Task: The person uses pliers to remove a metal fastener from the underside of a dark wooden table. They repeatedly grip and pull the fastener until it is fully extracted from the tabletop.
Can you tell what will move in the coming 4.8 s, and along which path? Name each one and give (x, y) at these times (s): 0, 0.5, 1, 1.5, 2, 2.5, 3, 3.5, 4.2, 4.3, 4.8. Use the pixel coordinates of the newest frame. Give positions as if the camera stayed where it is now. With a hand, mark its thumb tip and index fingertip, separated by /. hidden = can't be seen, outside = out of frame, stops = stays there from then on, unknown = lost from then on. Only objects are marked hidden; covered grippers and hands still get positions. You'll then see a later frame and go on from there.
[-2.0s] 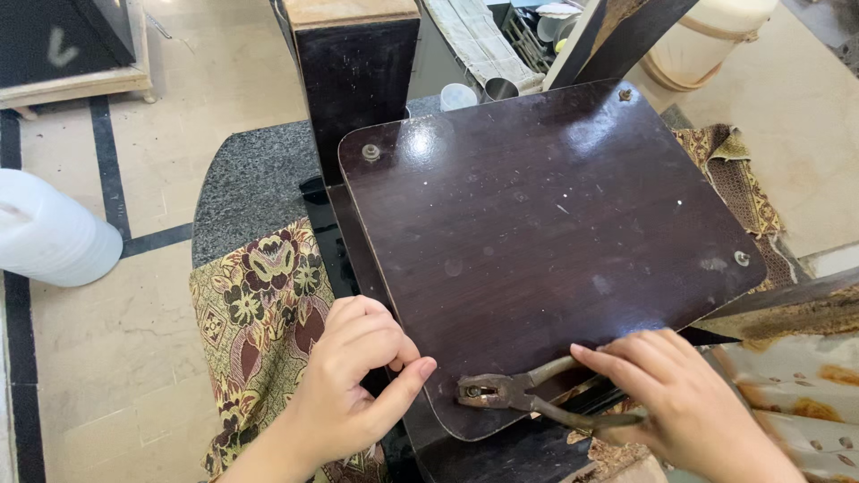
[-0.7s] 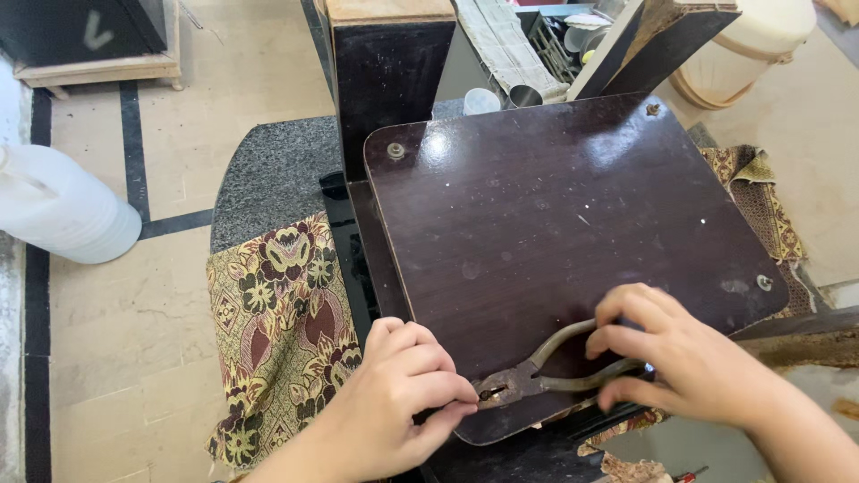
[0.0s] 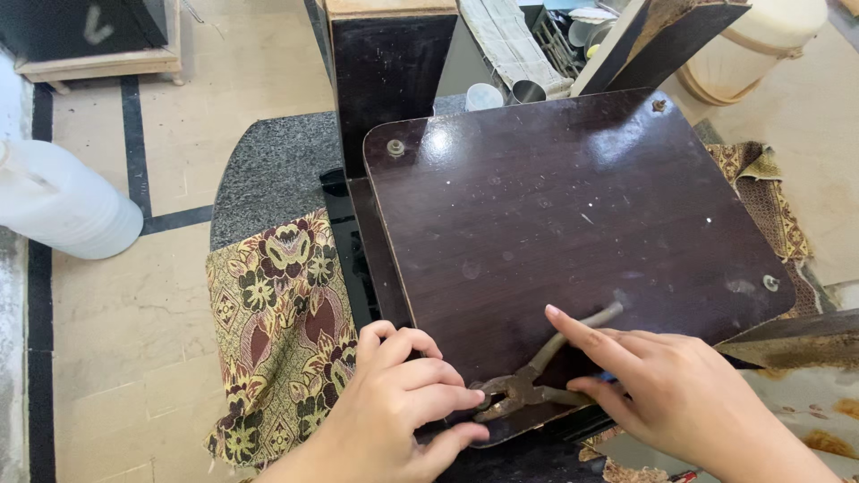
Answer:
rusty metal pliers: (528, 385) (524, 381) (530, 389) (529, 389) (531, 388) (531, 390) (521, 374) (482, 361) (434, 384) (442, 373) (516, 368)
left hand: (477, 441)/(473, 404) (477, 430)/(472, 398) (475, 431)/(474, 375) (474, 423)/(468, 353) (473, 423)/(471, 350) (472, 426)/(471, 361) (475, 431)/(468, 374) (410, 406)/(375, 349) (279, 390)/(186, 401) (292, 382)/(201, 388) (453, 439)/(447, 386)
right hand: (578, 388)/(557, 305) (582, 378)/(567, 294) (579, 426)/(567, 308) (586, 412)/(582, 329) (580, 429)/(576, 317) (604, 438)/(579, 326) (600, 396)/(544, 296) (518, 310)/(431, 290) (359, 379)/(349, 389) (379, 353)/(361, 359) (594, 365)/(529, 284)

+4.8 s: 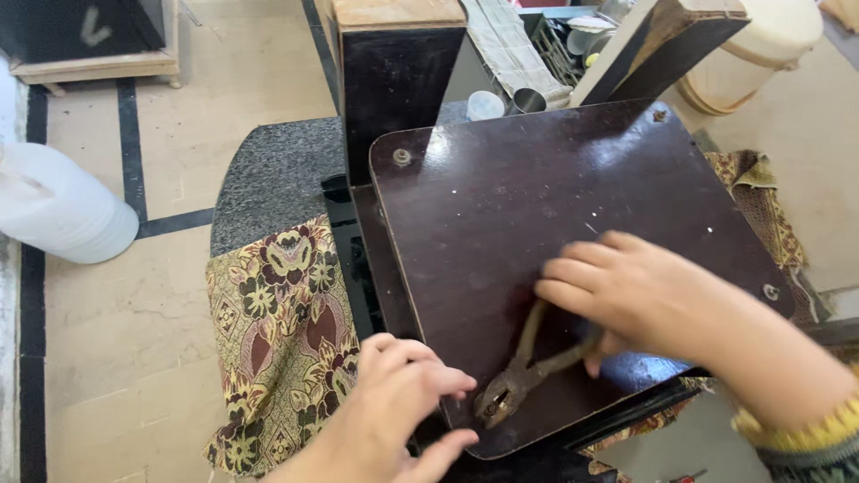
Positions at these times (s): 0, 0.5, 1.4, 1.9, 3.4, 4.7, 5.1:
rusty metal pliers: (525, 372) (537, 407) (534, 402) (520, 370) (500, 357) (530, 402) (524, 388)
left hand: (464, 442)/(460, 388) (485, 428)/(486, 367) (485, 428)/(483, 366) (451, 445)/(470, 390) (375, 406)/(319, 409) (463, 420)/(466, 371) (457, 419)/(460, 369)
right hand: (602, 370)/(538, 289) (601, 454)/(602, 357) (607, 439)/(594, 350) (596, 357)/(519, 292) (540, 280)/(485, 271) (635, 445)/(602, 406) (620, 418)/(569, 328)

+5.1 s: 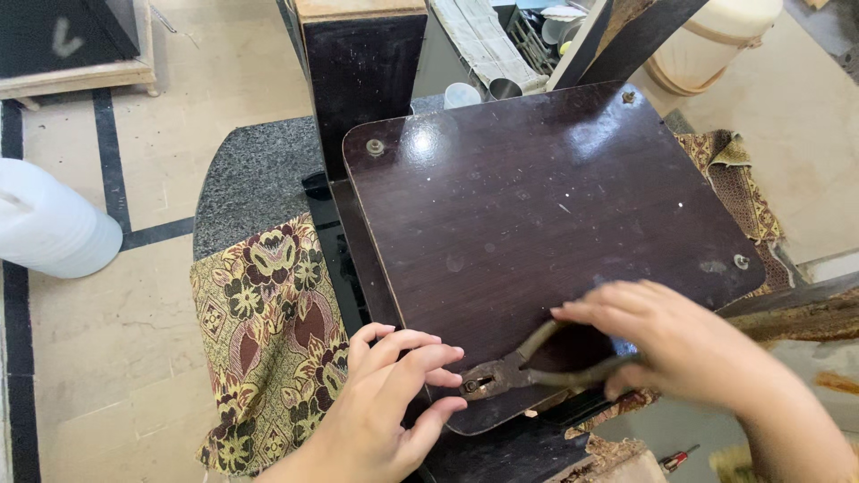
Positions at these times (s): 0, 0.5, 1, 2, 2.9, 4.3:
rusty metal pliers: (517, 372) (473, 341) (428, 370) (353, 358) (370, 393) (434, 396)
left hand: (452, 406)/(452, 356) (418, 383)/(402, 356) (404, 374)/(400, 367) (324, 385)/(302, 367) (335, 461)/(321, 431) (359, 372)/(371, 358)
right hand: (612, 393)/(558, 309) (488, 265)/(442, 265) (362, 316)/(335, 322) (624, 245)/(627, 221) (377, 444)/(368, 392) (395, 429)/(413, 385)

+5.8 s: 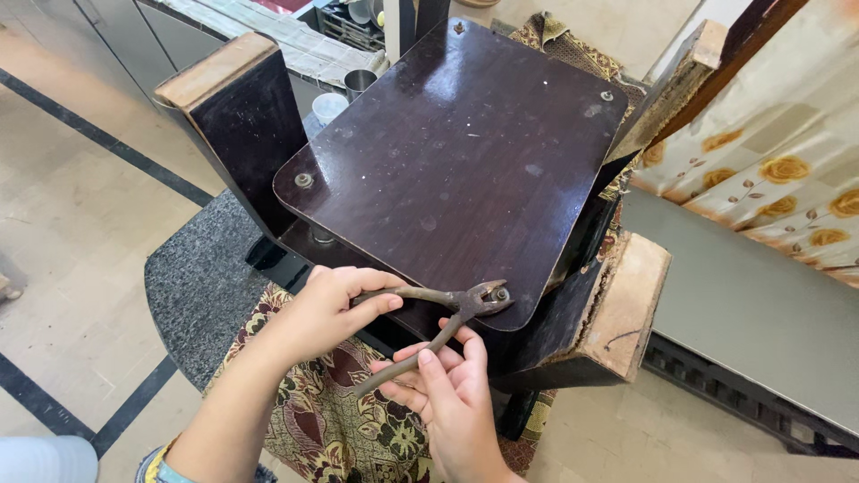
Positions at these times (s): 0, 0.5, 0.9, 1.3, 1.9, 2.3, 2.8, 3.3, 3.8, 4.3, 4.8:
rusty metal pliers: (459, 306) (461, 309) (460, 314) (468, 317) (496, 327) (497, 325) (465, 319) (449, 284) stops
left hand: (396, 303)/(406, 286) (403, 314)/(413, 291) (405, 326)/(414, 302) (408, 356)/(421, 326) (489, 431)/(468, 358) (472, 413)/(470, 357) (385, 342)/(404, 312) (377, 247)/(395, 238) (382, 238)/(402, 233) (385, 248)/(405, 241) (390, 271)/(404, 248)
right hand: (432, 350)/(438, 315) (438, 355)/(442, 318) (442, 358)/(443, 321) (464, 370)/(458, 331) (515, 423)/(533, 366) (508, 416)/(507, 377) (409, 394)/(418, 381) (382, 321)/(387, 316) (384, 306)/(387, 300) (387, 307)/(390, 300) (390, 299)/(392, 293)

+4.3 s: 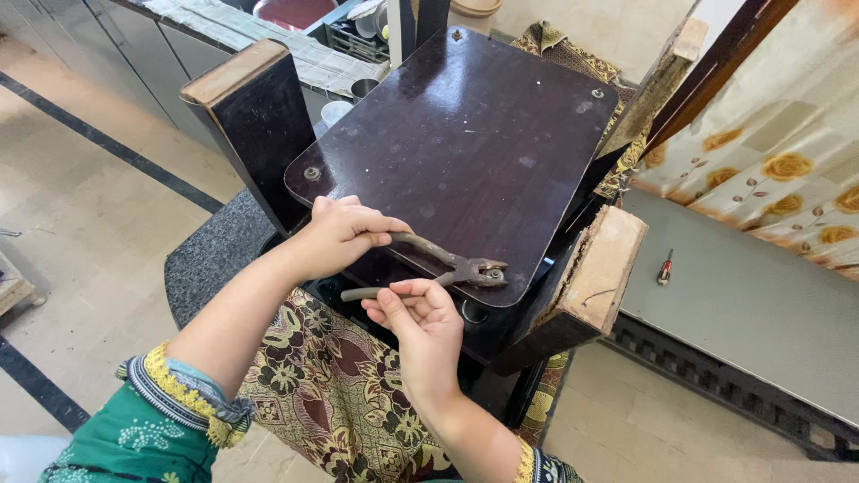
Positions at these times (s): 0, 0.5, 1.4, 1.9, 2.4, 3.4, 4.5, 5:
rusty metal pliers: (451, 270) (450, 267) (450, 262) (452, 262) (447, 274) (479, 310) (498, 202) (528, 143)
left hand: (387, 240)/(406, 234) (391, 259)/(405, 239) (369, 287)/(413, 214) (377, 287)/(413, 218) (383, 324)/(395, 253) (477, 400)/(435, 335) (463, 315)/(450, 283) (493, 307)/(468, 256)
right hand: (387, 292)/(390, 287) (390, 285)/(392, 280) (477, 416)/(519, 378) (612, 416)/(664, 404) (646, 393)/(704, 388) (571, 388)/(612, 361) (496, 324)/(529, 223) (599, 259)/(576, 190)

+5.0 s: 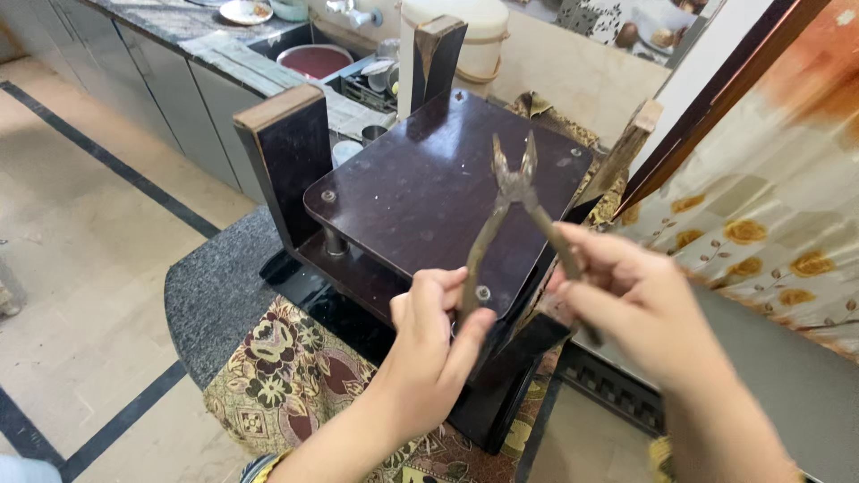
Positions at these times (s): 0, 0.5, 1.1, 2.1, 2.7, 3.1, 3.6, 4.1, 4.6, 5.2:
rusty metal pliers: (515, 197) (455, 219) (455, 216) (497, 304) (494, 296) (471, 284) (433, 293) (443, 330) (436, 325) (446, 289)
left hand: (482, 322)/(464, 279) (487, 247)/(477, 229) (486, 233)/(480, 219) (411, 358)/(397, 343) (411, 356)/(400, 342) (406, 354)/(396, 347) (388, 371)/(378, 360) (374, 397)/(377, 373) (379, 377)/(386, 376) (387, 251)/(390, 255)
right hand: (567, 291)/(551, 236) (527, 211)/(520, 177) (523, 262)/(470, 184) (559, 278)/(492, 267) (542, 254)/(481, 259) (487, 236)/(442, 254) (406, 289)/(402, 299) (394, 354)/(406, 367) (391, 323)/(386, 319) (433, 252)/(428, 245)

